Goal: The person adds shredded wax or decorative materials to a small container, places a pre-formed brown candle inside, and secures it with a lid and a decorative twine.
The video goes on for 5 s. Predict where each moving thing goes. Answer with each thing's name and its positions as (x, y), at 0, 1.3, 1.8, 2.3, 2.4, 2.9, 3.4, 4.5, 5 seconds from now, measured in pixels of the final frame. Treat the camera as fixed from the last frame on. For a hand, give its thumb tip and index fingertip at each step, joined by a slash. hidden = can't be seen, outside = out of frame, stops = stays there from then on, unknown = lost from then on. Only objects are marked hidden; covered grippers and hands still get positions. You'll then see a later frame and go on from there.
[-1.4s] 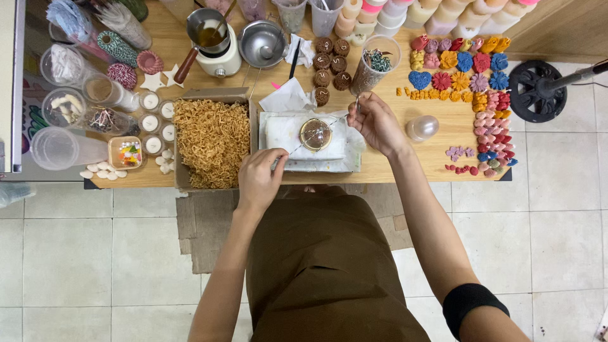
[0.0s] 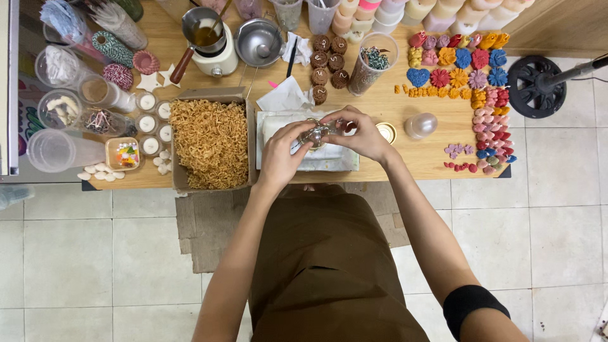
left hand: (312, 145)/(313, 125) (316, 143)/(319, 126) (295, 140)/(296, 122) (297, 132)/(297, 122) (294, 133)/(292, 123) (303, 140)/(298, 133) (305, 145)/(298, 134) (302, 139)/(299, 138) (300, 139)/(299, 140)
right hand: (325, 142)/(321, 123) (327, 137)/(323, 116) (335, 132)/(330, 117) (330, 127)/(330, 122) (333, 125)/(332, 118) (331, 113)/(322, 109) (330, 135)/(322, 118) (331, 124)/(331, 118) (330, 122)/(333, 118)

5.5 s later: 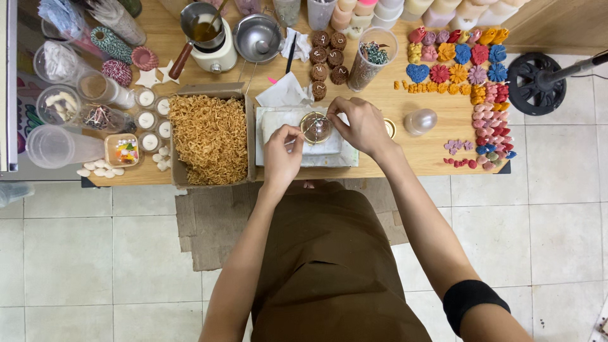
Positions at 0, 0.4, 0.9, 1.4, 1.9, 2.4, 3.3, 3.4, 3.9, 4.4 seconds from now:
left hand: (303, 136)/(300, 135) (310, 140)/(307, 139) (310, 140)/(307, 137) (309, 141)/(306, 138) (308, 141)/(306, 139) (310, 137)/(306, 134) (315, 115)/(317, 108) (317, 115)/(316, 108) (318, 112)/(316, 110) (304, 125)/(311, 124)
right hand: (330, 117)/(334, 112) (323, 137)/(323, 116) (325, 138)/(326, 122) (331, 128)/(331, 117) (329, 113)/(331, 112) (331, 116)/(333, 114) (331, 115)/(329, 110) (332, 113)/(330, 109) (329, 117)/(325, 102) (332, 115)/(328, 100)

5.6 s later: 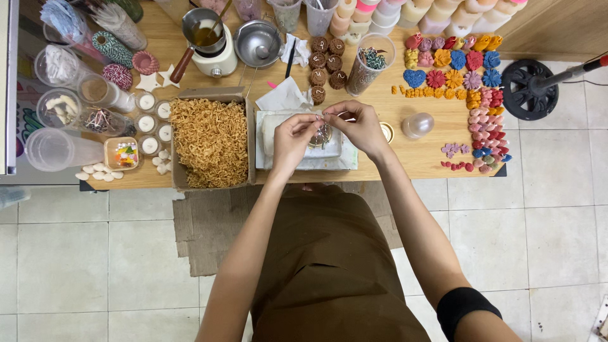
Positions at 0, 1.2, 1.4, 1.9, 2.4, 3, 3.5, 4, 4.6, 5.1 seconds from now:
right hand: (329, 119)/(327, 114) (326, 127)/(320, 119) (325, 125)/(322, 121) (326, 117)/(330, 116) (328, 129)/(332, 129) (326, 132)/(329, 131) (327, 133)/(328, 135) (328, 130)/(323, 120) (326, 129)/(325, 126) (327, 124)/(322, 119)

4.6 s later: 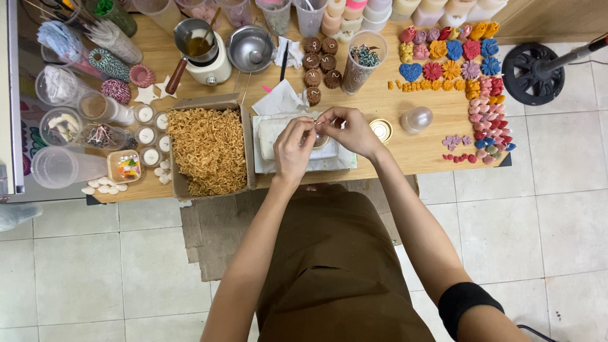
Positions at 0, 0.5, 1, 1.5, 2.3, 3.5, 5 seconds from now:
clear domed candle jar with gold base: (319, 139) (319, 139) (319, 139) (319, 139) (319, 139) (314, 132) (312, 126)
left hand: (312, 131)/(310, 128) (312, 131)/(309, 128) (312, 130)/(310, 125) (308, 134)/(305, 130) (299, 135)/(296, 131) (315, 147)/(310, 127) (312, 148)/(304, 120)
right hand: (321, 128)/(320, 125) (321, 123)/(316, 119) (321, 124)/(324, 120) (326, 125)/(330, 121) (327, 121)/(330, 118) (321, 143)/(326, 127) (318, 151)/(328, 145)

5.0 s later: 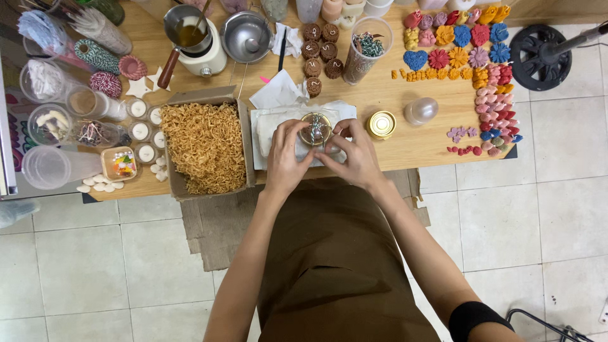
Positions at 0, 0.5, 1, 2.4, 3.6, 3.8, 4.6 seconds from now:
clear domed candle jar with gold base: (314, 130) (320, 121) (320, 118) (314, 149) (440, 135) (434, 134) (434, 142)
green and white twine piece: (315, 128) (325, 108) (327, 107) (315, 151) (445, 135) (438, 132) (436, 142)
left hand: (314, 151)/(305, 123) (326, 140)/(316, 110) (327, 145)/(320, 108) (323, 156)/(294, 122) (354, 183)/(337, 152) (347, 186)/(330, 156) (332, 189)/(322, 165)
right hand: (320, 156)/(331, 149) (328, 120)/(328, 112) (333, 121)/(335, 114) (313, 170)/(347, 121) (414, 146)/(454, 126) (408, 143)/(447, 125) (367, 136)/(390, 104)

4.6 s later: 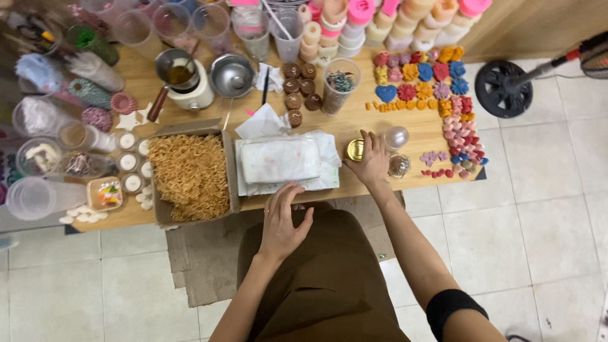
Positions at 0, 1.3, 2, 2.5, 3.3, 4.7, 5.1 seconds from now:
gold tin lid: (356, 149) (338, 160) (337, 172) (338, 161) (289, 161) stops
gold tin base: (355, 154) (328, 162) (327, 172) (281, 170) (298, 191) (350, 153) (326, 167)
left hand: (310, 210)/(299, 188) (336, 187)/(327, 143) (337, 195)/(329, 152) (289, 186)/(273, 148) (291, 190)/(287, 168) (197, 197)/(170, 186) (194, 201)/(172, 187)
right hand: (345, 160)/(363, 130) (341, 153)/(339, 144) (338, 165)/(335, 156) (335, 160)/(334, 145) (302, 220)/(299, 163) (358, 156)/(364, 120) (223, 205)/(214, 169)

